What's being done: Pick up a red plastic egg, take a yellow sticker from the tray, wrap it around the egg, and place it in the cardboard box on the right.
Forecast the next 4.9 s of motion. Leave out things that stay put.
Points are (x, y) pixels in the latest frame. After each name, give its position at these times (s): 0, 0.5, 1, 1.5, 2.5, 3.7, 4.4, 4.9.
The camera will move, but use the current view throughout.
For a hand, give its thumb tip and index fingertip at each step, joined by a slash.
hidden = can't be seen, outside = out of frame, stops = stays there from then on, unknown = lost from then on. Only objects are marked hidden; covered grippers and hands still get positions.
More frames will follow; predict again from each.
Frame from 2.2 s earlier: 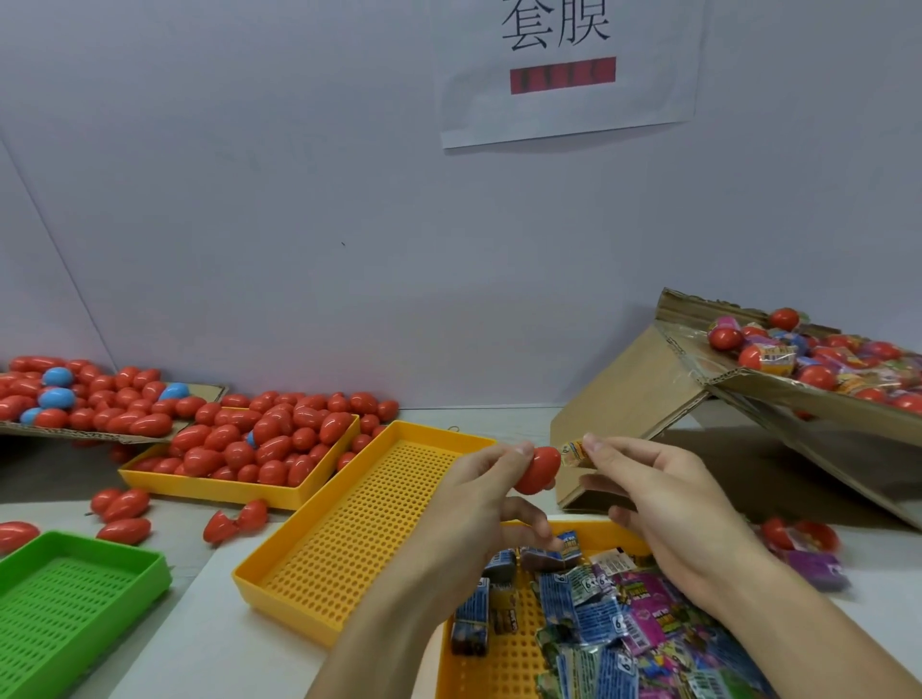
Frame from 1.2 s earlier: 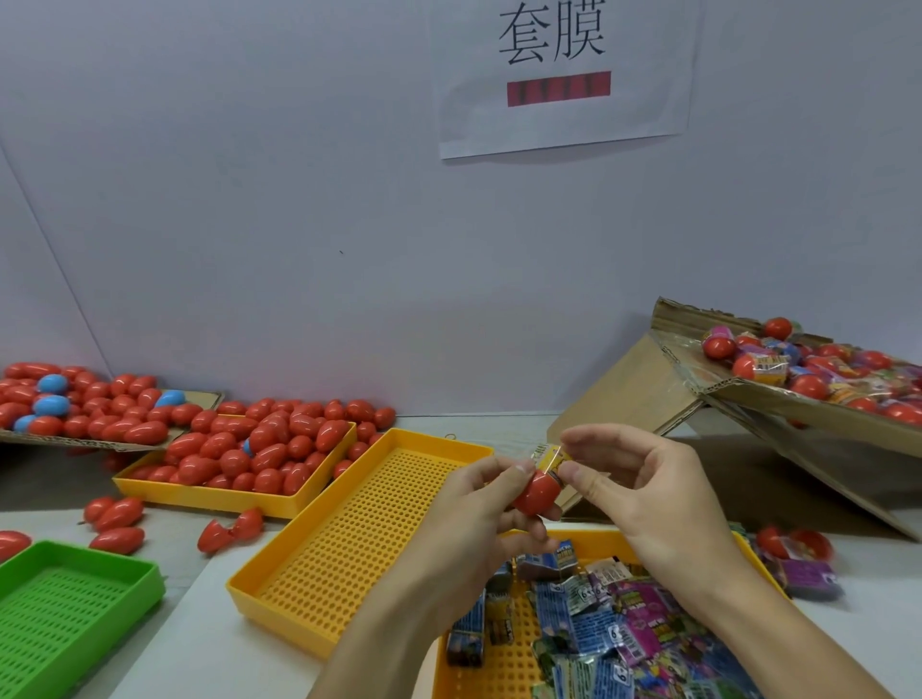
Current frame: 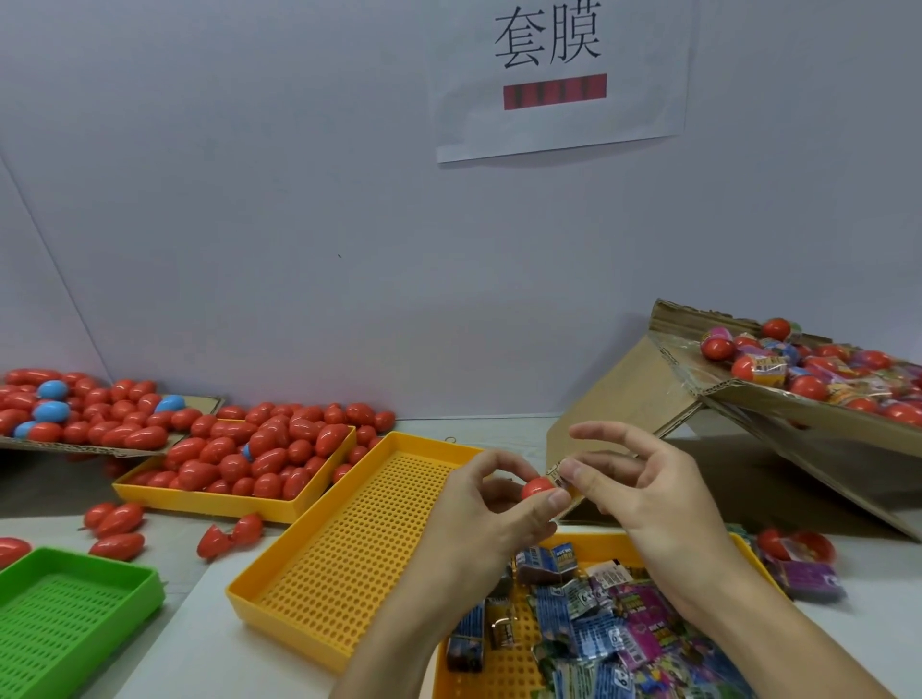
red plastic egg: (540, 493) (534, 498) (532, 502) (533, 496) (534, 492) (533, 472) (532, 488) (539, 479)
yellow sticker sleeve: (562, 483) (556, 486) (556, 492) (560, 481) (556, 476) (538, 455) (536, 470) (535, 461)
left hand: (570, 496)/(545, 481) (571, 503)/(540, 482) (570, 503)/(540, 484) (567, 496)/(537, 478) (572, 498)/(549, 485) (535, 456)/(543, 463) (538, 460)/(558, 482) (544, 456)/(571, 480)
right hand: (570, 468)/(568, 428) (566, 479)/(562, 437) (557, 481)/(559, 449) (568, 474)/(565, 440) (568, 473)/(561, 435) (526, 497)/(539, 439) (514, 518)/(528, 465) (526, 504)/(530, 451)

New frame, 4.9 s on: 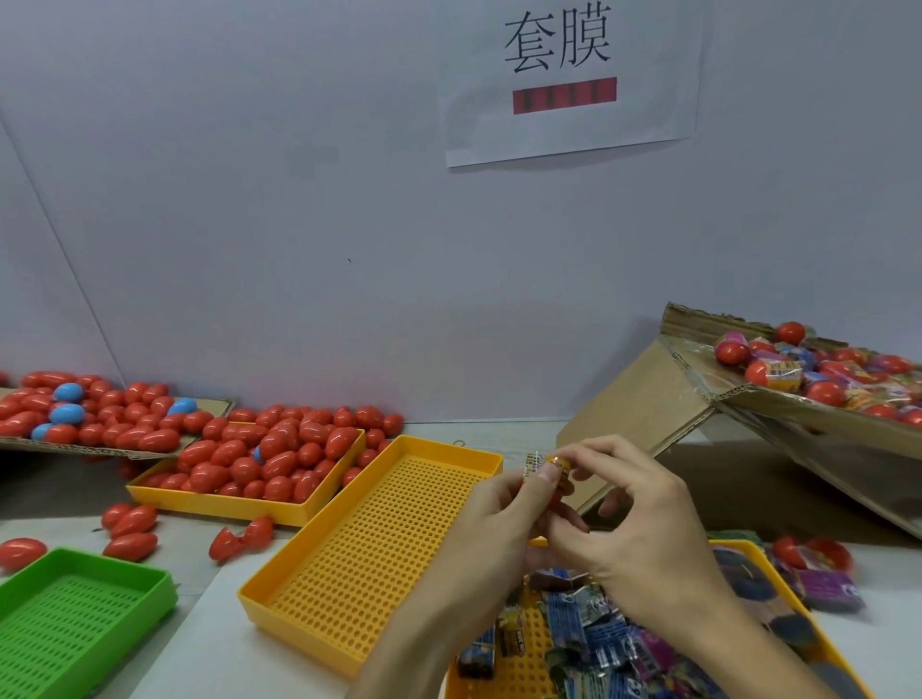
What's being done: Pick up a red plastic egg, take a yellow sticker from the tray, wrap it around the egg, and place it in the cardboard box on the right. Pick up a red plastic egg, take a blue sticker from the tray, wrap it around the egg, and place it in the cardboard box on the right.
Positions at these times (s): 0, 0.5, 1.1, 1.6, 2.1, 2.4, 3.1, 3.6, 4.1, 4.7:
red plastic egg: (550, 484) (550, 492) (552, 477) (556, 469) (554, 477) (550, 478) (550, 490) (493, 504) hidden hidden
yellow sticker sleeve: (546, 467) (553, 482) (557, 461) (561, 458) (551, 468) (541, 472) (550, 487) (495, 494) hidden hidden
red plastic egg: (392, 425) (392, 425) (392, 425) (392, 425) (392, 425) (392, 425) (392, 425) (392, 425) (392, 425) (423, 414)
left hand: (555, 462)/(582, 485) (541, 456)/(578, 505) (524, 446)/(578, 475) (563, 456)/(562, 453) (573, 462)/(577, 509) (563, 463)/(586, 483) (541, 471)/(580, 496) (515, 492)/(510, 500) (720, 300)/(656, 310) (406, 407)/(398, 403)
right hand: (537, 510)/(541, 457) (534, 516)/(532, 465) (543, 500)/(549, 459) (546, 491)/(553, 438) (544, 501)/(556, 461) (539, 511)/(542, 468) (541, 512)/(535, 474) (553, 494)/(540, 449) (567, 494)/(558, 483) (561, 503)/(533, 481)

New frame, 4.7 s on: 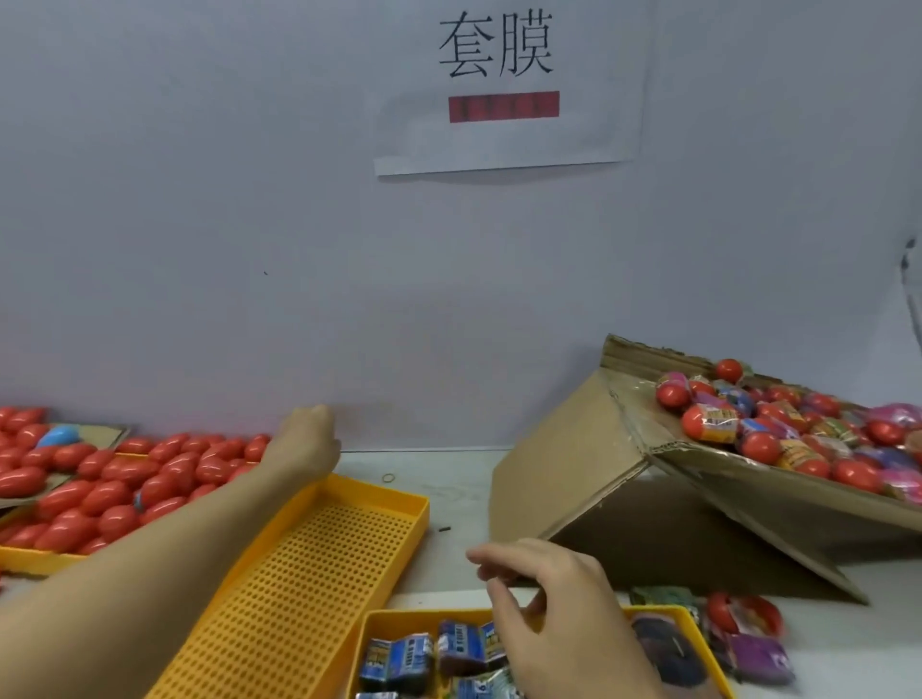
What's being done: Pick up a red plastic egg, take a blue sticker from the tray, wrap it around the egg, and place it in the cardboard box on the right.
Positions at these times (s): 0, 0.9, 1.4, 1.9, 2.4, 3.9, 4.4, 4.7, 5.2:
red plastic egg: (347, 447) (410, 429) (458, 536) (429, 548) (400, 544) (420, 573) (428, 593) (428, 590) (430, 583)
blue sticker sleeve: hidden hidden hidden hidden hidden (488, 568) (499, 598) (514, 585) (500, 559)
left hand: (330, 438)/(322, 432) (419, 432)/(399, 446) (492, 535)/(477, 525) (485, 549)/(441, 531) (387, 524)/(419, 519) (488, 558)/(478, 585) (514, 590)/(505, 604) (515, 584)/(510, 604) (510, 575)/(500, 593)
right hand: (481, 570)/(450, 544) (495, 563)/(468, 538) (500, 534)/(484, 518) (499, 548)/(479, 543) outside/(465, 692) (516, 549)/(498, 550) (503, 563)/(497, 578) (514, 549)/(486, 577) (514, 529)/(479, 563)

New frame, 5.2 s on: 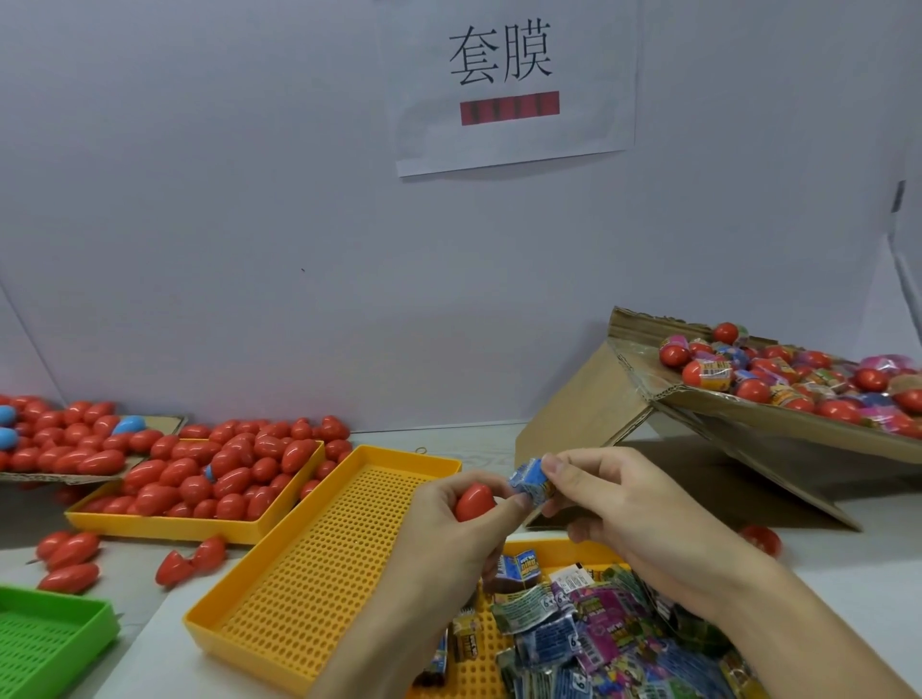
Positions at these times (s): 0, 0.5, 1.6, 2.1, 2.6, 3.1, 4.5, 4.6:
red plastic egg: (474, 503) (479, 506) (525, 502) (521, 489) (521, 494) (517, 490) (509, 483) (510, 478)
blue sticker sleeve: (530, 481) (530, 483) (547, 470) (535, 463) (538, 481) (534, 479) (513, 464) (510, 464)
left hand: (539, 493)/(533, 505) (536, 495)/(529, 506) (545, 509)/(529, 470) (540, 494)/(516, 457) (543, 513)/(519, 462) (538, 513)/(512, 454) (514, 466)/(513, 468) (511, 464)/(509, 467)
right hand: (541, 456)/(512, 489) (544, 458)/(517, 475) (537, 463)/(537, 473) (545, 466)/(534, 456) (545, 457)/(528, 468) (546, 463)/(528, 463) (512, 489)/(508, 449) (497, 508)/(500, 442)

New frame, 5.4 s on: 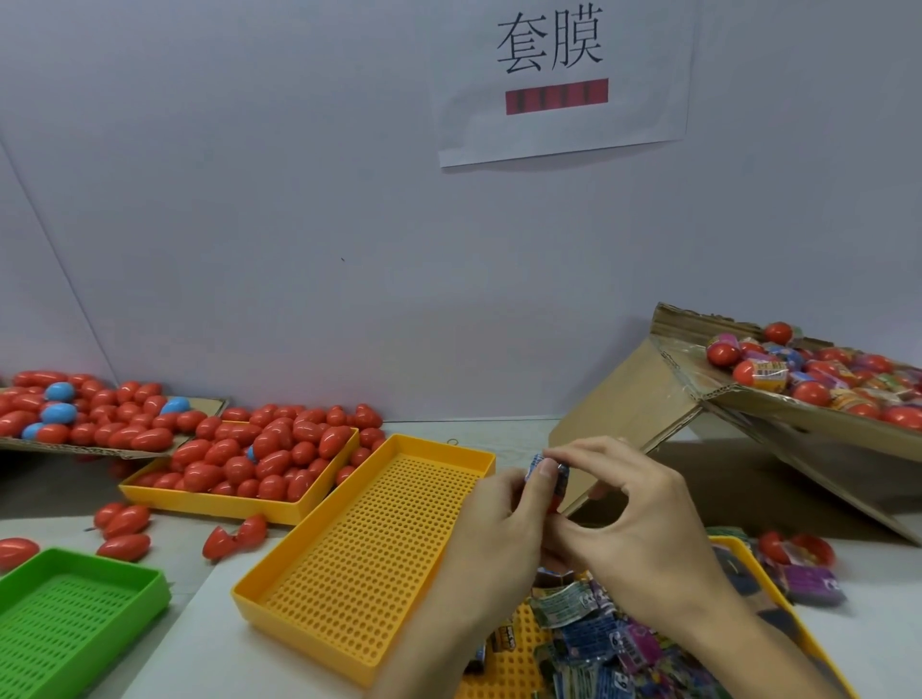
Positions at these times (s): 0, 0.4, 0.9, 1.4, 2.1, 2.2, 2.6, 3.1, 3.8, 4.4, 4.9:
red plastic egg: (549, 484) (539, 487) (540, 484) (560, 480) (558, 484) (552, 485) (532, 488) (547, 476) (549, 476) (713, 282) hidden
left hand: (553, 455)/(573, 500) (574, 469)/(598, 514) (574, 465)/(579, 504) (547, 455)/(590, 466) (557, 447)/(609, 486) (560, 451)/(607, 495) (512, 450)/(558, 472) (528, 457)/(558, 467) (549, 459)/(569, 471) (721, 260)/(683, 311) (390, 410)/(390, 407)
right hand: (533, 514)/(537, 452) (539, 523)/(539, 463) (534, 521)/(537, 460) (539, 507)/(539, 448) (539, 509)/(541, 453) (540, 509)/(543, 454) (521, 516)/(526, 442) (543, 493)/(538, 449) (547, 489)/(533, 455) (548, 484)/(540, 450) (541, 502)/(523, 478)

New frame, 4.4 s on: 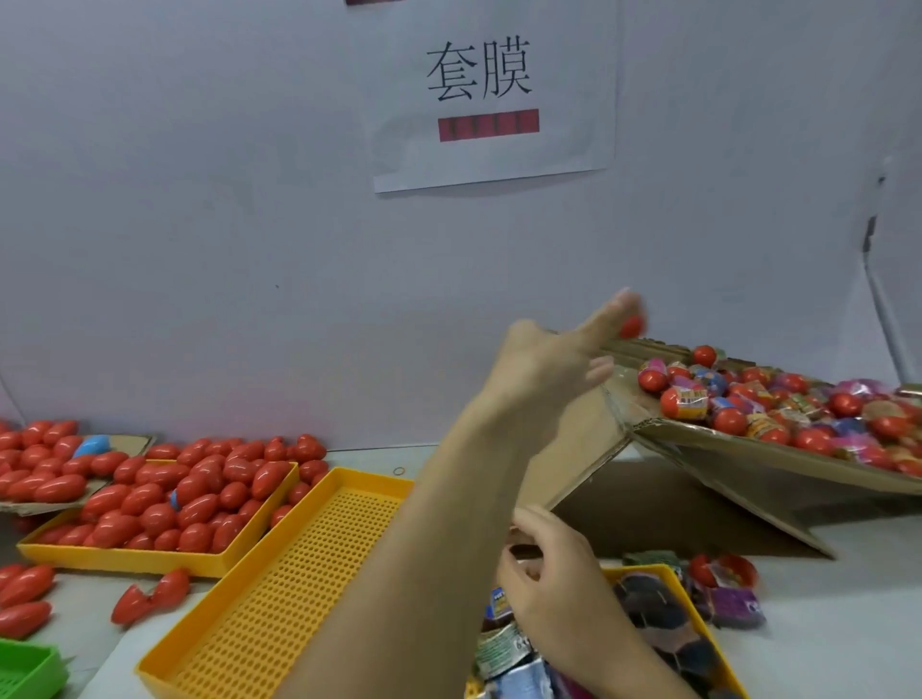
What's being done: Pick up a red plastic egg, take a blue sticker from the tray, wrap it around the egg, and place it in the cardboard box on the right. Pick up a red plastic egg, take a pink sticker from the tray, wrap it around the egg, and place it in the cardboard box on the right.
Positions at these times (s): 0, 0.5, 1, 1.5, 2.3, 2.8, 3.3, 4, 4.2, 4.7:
red plastic egg: hidden hidden hidden (408, 408) (426, 512) (423, 521) (441, 556) (459, 599) (446, 563) (448, 568)
pink and blue sticker sleeve: hidden hidden hidden hidden hidden (506, 574) (499, 553) (528, 523) (515, 531) (508, 539)
left hand: (635, 300)/(604, 349) (330, 442)/(331, 439) (314, 448)/(311, 432) (421, 409)/(399, 406) (455, 494)/(447, 495) (446, 515)/(452, 511) (504, 552)/(488, 572) (529, 646)/(510, 600) (522, 571)/(492, 528) (502, 571)/(496, 578)
right hand: (481, 524)/(476, 486) (475, 544)/(455, 520) (474, 545)/(454, 536) (487, 574)/(495, 610) (469, 649)/(491, 651) (500, 559)/(513, 577) (513, 542)/(505, 531) (534, 516)/(524, 495) (514, 533)/(511, 510) (528, 514)/(517, 500)

